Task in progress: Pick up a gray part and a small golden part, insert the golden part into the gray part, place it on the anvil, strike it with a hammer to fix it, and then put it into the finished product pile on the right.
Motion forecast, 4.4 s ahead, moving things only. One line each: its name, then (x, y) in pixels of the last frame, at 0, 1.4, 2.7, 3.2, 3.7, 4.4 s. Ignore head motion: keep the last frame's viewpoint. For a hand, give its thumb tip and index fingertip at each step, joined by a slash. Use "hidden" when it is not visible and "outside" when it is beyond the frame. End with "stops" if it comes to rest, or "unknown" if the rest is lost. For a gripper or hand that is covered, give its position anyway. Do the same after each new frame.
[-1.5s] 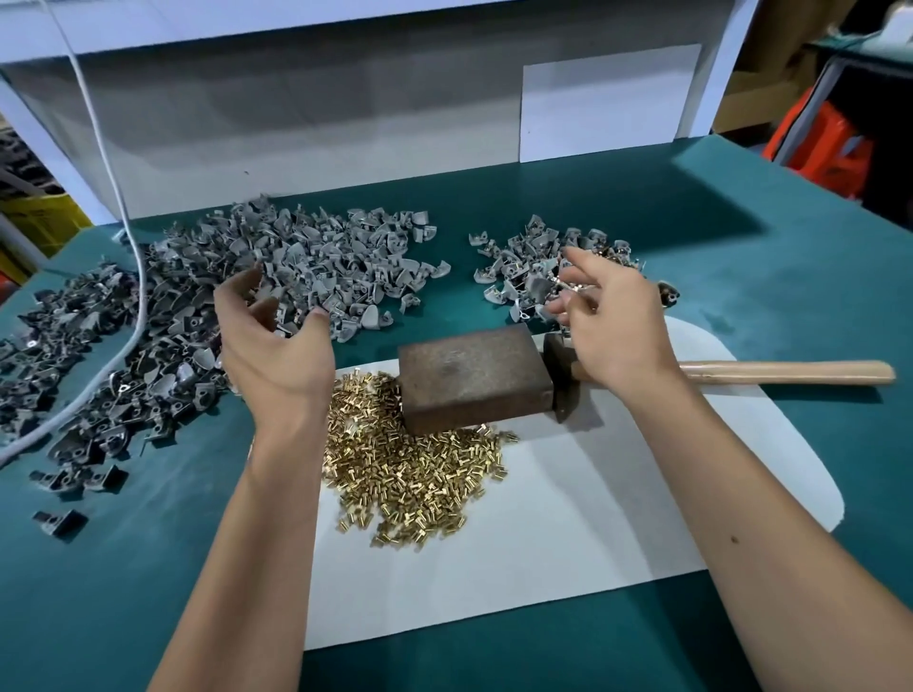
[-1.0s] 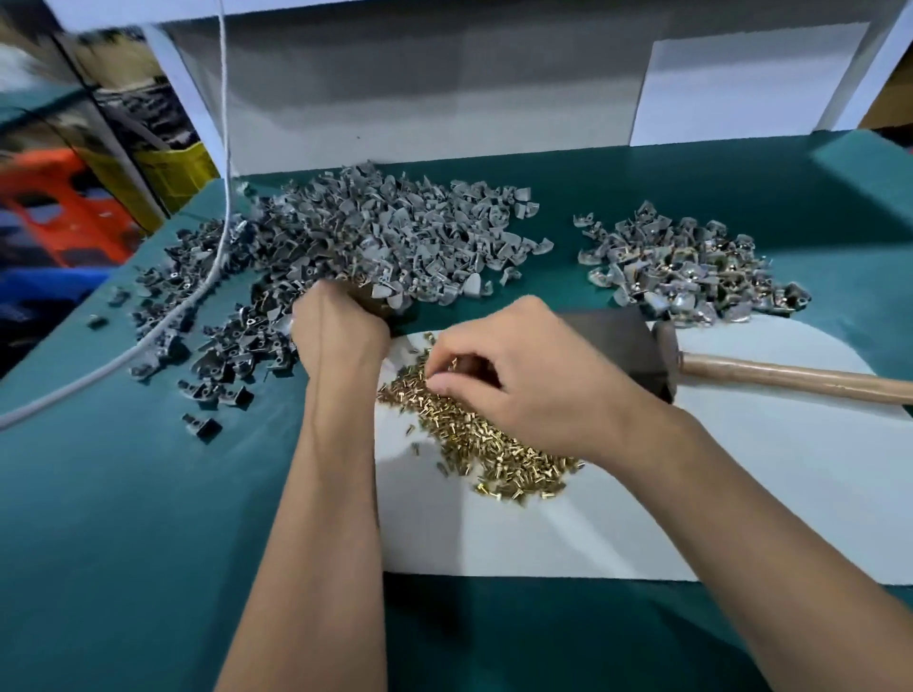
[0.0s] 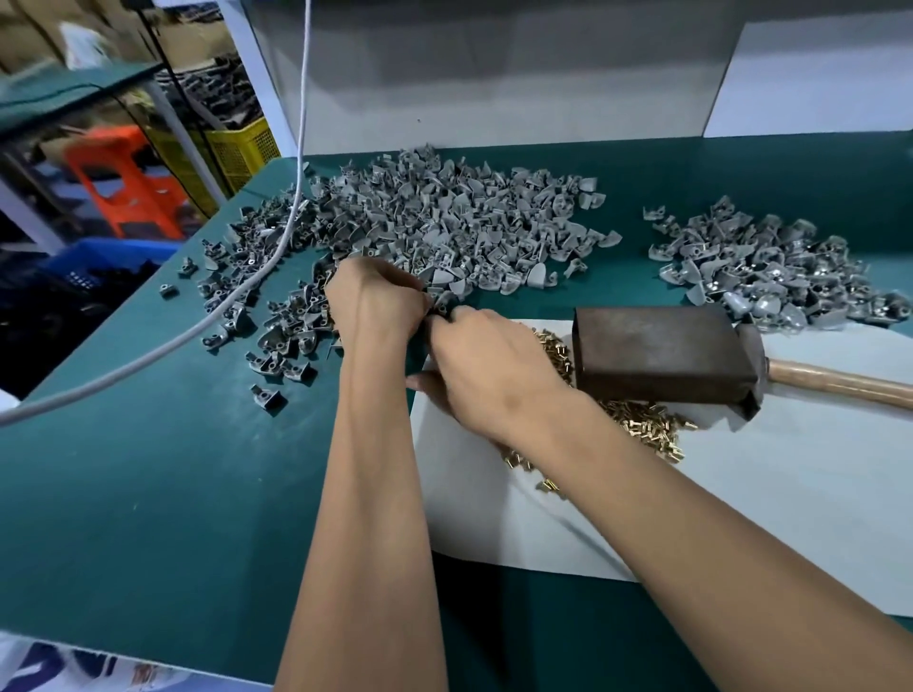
small gray plastic part: hidden (568, 286) (670, 298) (664, 289) (667, 293) (667, 299)
left hand: (426, 294)/(422, 286) (439, 309)/(448, 296) (640, 295)/(651, 286) (661, 303)/(658, 296) (659, 307)/(655, 302) (664, 323)/(667, 282)
right hand: (409, 365)/(433, 343) (649, 294)/(645, 290) (689, 283)/(681, 279) (684, 287)/(677, 281) (684, 295)/(676, 295) (690, 295)/(675, 298)

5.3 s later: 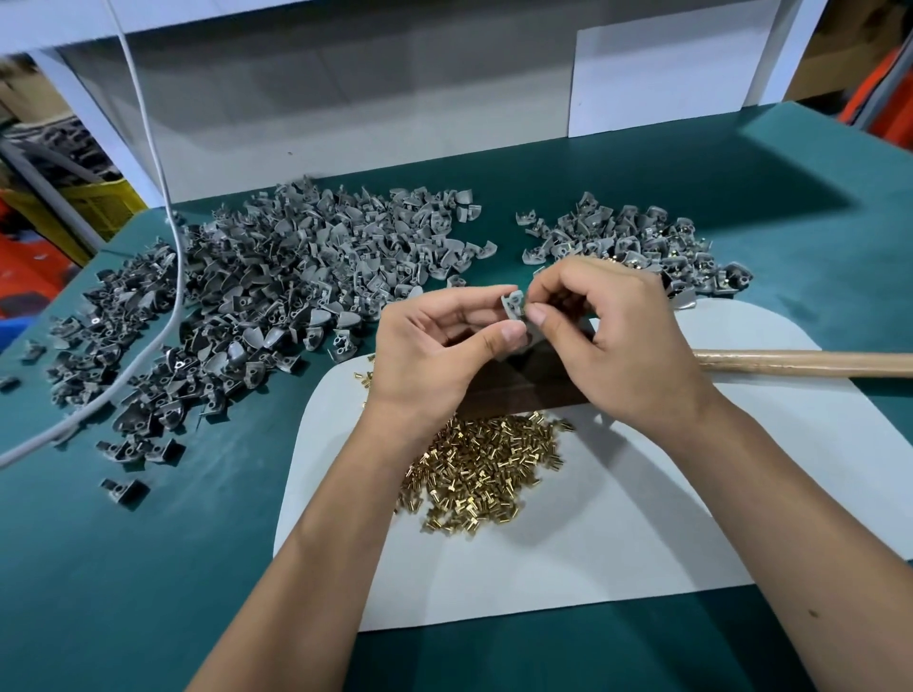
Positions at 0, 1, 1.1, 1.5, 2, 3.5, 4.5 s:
wooden-handled hammer: (756, 362) (756, 362) (775, 364) (781, 341) (740, 333) (739, 373) (742, 373)
small gray plastic part: (514, 304) (531, 336) (533, 336) (533, 334) (533, 335) (529, 337) (525, 339)
small golden rivet: (519, 307) (529, 333) (530, 333) (530, 334) (530, 335) (527, 337) (524, 339)
left hand: (518, 333)/(512, 292) (518, 333)/(523, 321) (519, 338)/(527, 327) (524, 341)/(515, 329) (518, 346)/(518, 339) stops
right hand: (534, 308)/(534, 311) (621, 339)/(646, 346) (627, 368)/(642, 361) (647, 342)/(650, 333) (565, 270)/(589, 308) (546, 288)/(568, 318) (540, 300)/(561, 320)

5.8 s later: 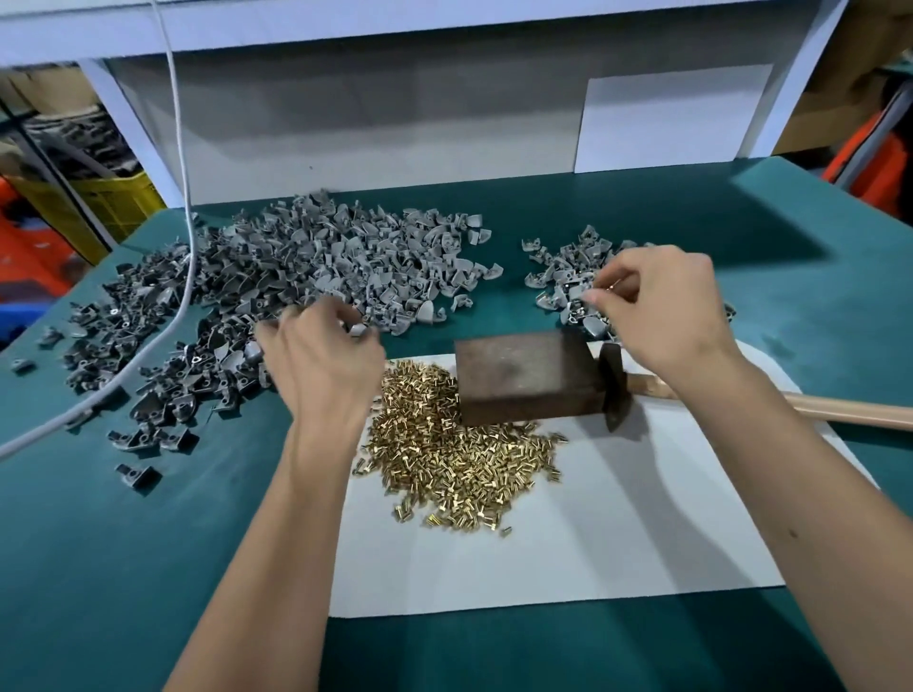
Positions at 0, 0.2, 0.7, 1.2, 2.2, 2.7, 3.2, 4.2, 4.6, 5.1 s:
small gray plastic part: hidden hidden hidden hidden (503, 327) (509, 339) (512, 340) (509, 339) (512, 326) (524, 313)
small golden rivet: hidden hidden hidden hidden (528, 329) (522, 346) (521, 343) (520, 347) (519, 325) (529, 318)
left hand: (365, 328)/(359, 321) (355, 338)/(336, 340) (339, 350)/(327, 354) (314, 322)/(309, 332) (510, 344)/(505, 298) (524, 361)/(513, 320) (529, 360)/(520, 319) (520, 365)/(509, 324) (522, 355)/(505, 315) (514, 334)/(507, 303)
right hand: (584, 293)/(591, 288) (544, 289)/(550, 261) (368, 443)/(352, 443) (383, 409)/(369, 408) (532, 328)/(525, 302) (530, 350)/(531, 325) (527, 342)/(538, 320) (530, 349)/(527, 336) (529, 328)/(525, 320) (544, 315)/(538, 319)

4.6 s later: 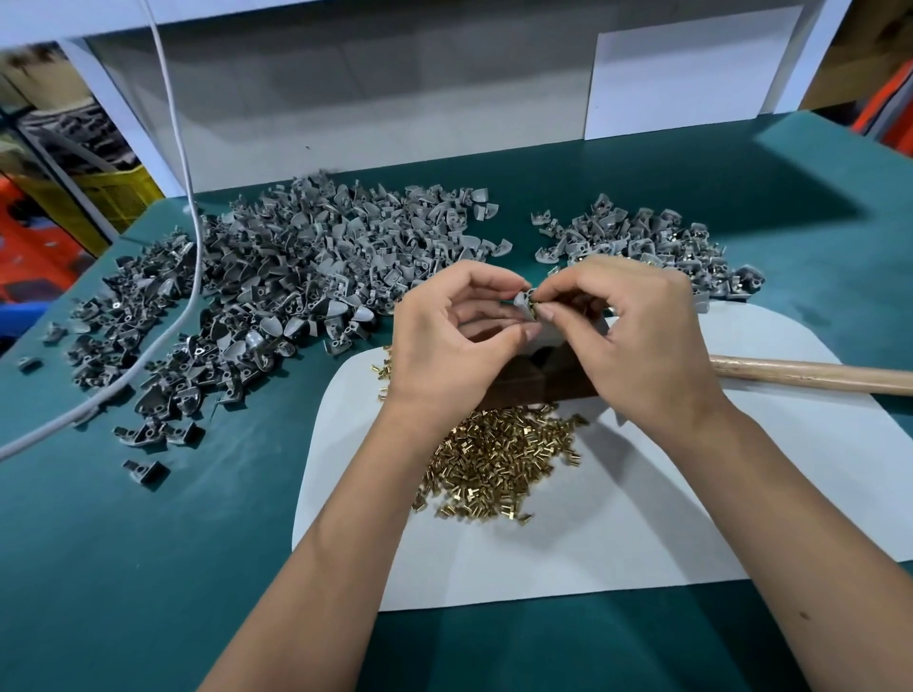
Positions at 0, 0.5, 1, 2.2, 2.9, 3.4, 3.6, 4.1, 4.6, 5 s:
wooden-handled hammer: (773, 371) (773, 371) (773, 371) (773, 371) (807, 313) (750, 352) (760, 324) (757, 321) (743, 374) (749, 351)
small gray plastic part: (525, 302) (537, 288) (535, 303) (548, 317) (542, 330) (538, 332) (543, 330) (542, 333) stops
small golden rivet: (532, 301) (543, 294) (541, 306) hidden (537, 329) stops
left hand: (536, 334)/(517, 292) (527, 311)/(518, 278) (528, 317)/(534, 306) (539, 321)/(535, 315) (529, 337)/(529, 334) stops
right hand: (544, 304)/(539, 296) (559, 289)/(553, 294) (559, 297)/(551, 302) (598, 278)/(603, 297) (655, 263)/(650, 266) (566, 285)/(608, 318) (582, 243)/(588, 269) (567, 276)/(600, 305) (557, 277)/(575, 303) (554, 288)/(575, 307)

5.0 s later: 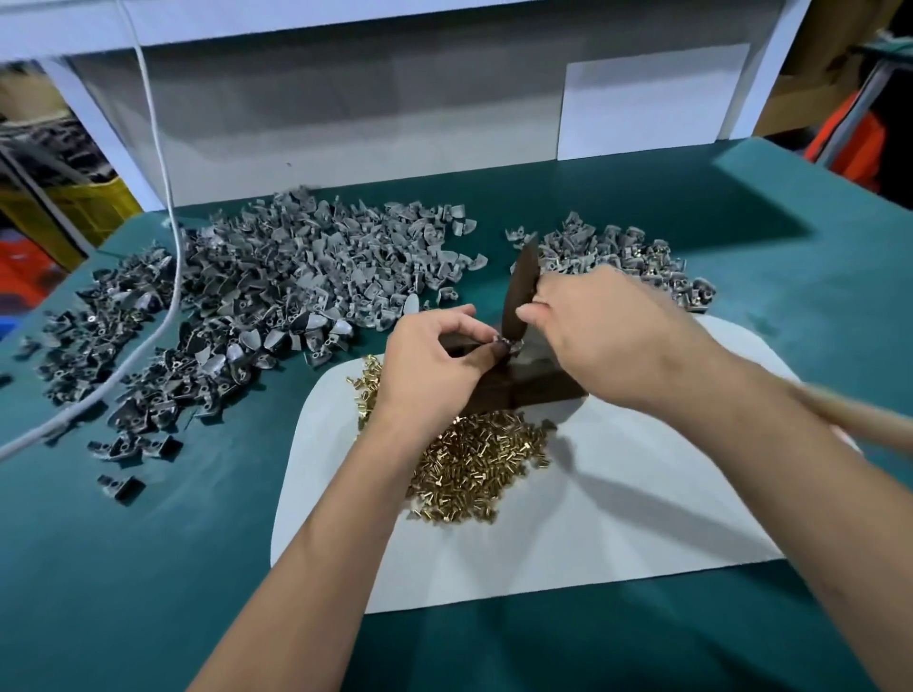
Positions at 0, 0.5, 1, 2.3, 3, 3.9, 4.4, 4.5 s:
wooden-handled hammer: (699, 357) (707, 345) (752, 371) (725, 375) stops
left hand: (505, 349)/(504, 341) (501, 347)/(505, 345) (498, 341)/(504, 342) (338, 331)/(336, 323) (331, 334)/(329, 322) (276, 288)/(277, 294) (278, 296)/(276, 304) (285, 298)/(282, 308)
right hand: (523, 300)/(544, 317) (535, 288)/(556, 302) (624, 374)/(630, 378) (367, 344)/(362, 340) (390, 368)/(367, 382) (299, 419)/(331, 397) (353, 409)/(352, 419) (340, 389)/(346, 396)

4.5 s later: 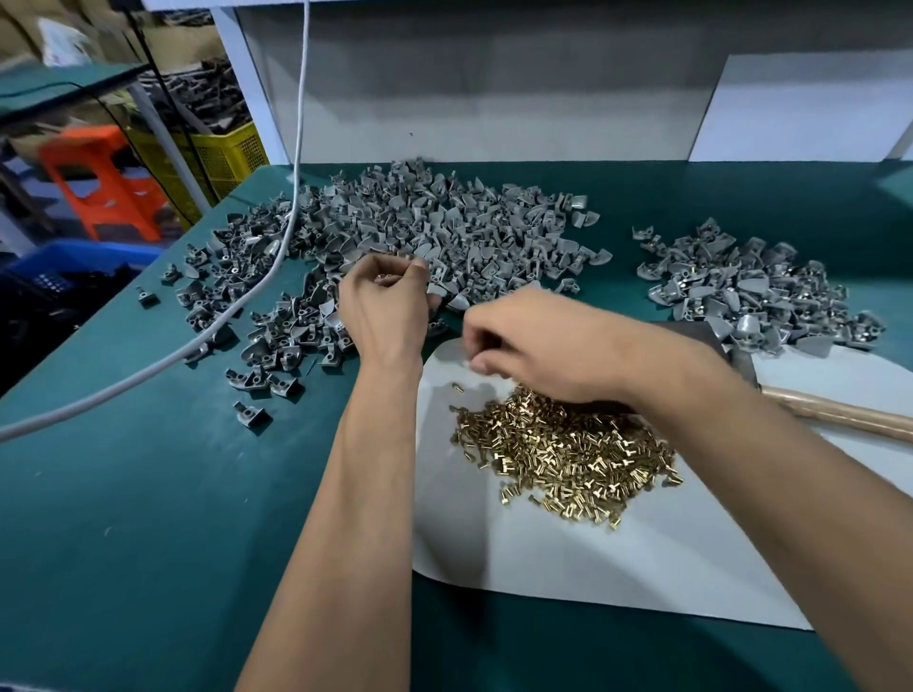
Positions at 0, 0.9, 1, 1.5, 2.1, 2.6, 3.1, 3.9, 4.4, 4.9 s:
wooden-handled hammer: (863, 418) (863, 418) (863, 418) (863, 418) (863, 418) (863, 418) (863, 418) (863, 418) (884, 431) (852, 393)
small gray plastic part: (412, 265) (653, 310) (663, 312) (658, 319) (667, 314) (666, 312) (661, 307) (660, 329) (652, 348) (652, 348)
small golden rivet: hidden (675, 312) (676, 315) (667, 321) (677, 317) (673, 313) (668, 314) (667, 333) (646, 345) (648, 346)
left hand: (419, 265)/(414, 274) (636, 324)/(645, 304) (643, 326)/(652, 307) (645, 329)/(650, 311) (663, 341)/(662, 294) (647, 313)/(658, 310) (662, 336)/(663, 295) (649, 343)/(660, 322) (635, 350)/(630, 344) (637, 355)/(634, 352)
right hand: (471, 363)/(477, 371) (679, 313)/(706, 284) (680, 312)/(709, 286) (680, 325)/(693, 320) (683, 316)/(703, 294) (689, 308)/(686, 302) (690, 311)/(688, 317) (679, 330)/(673, 328) (771, 413)/(788, 402) (724, 296)/(741, 333)

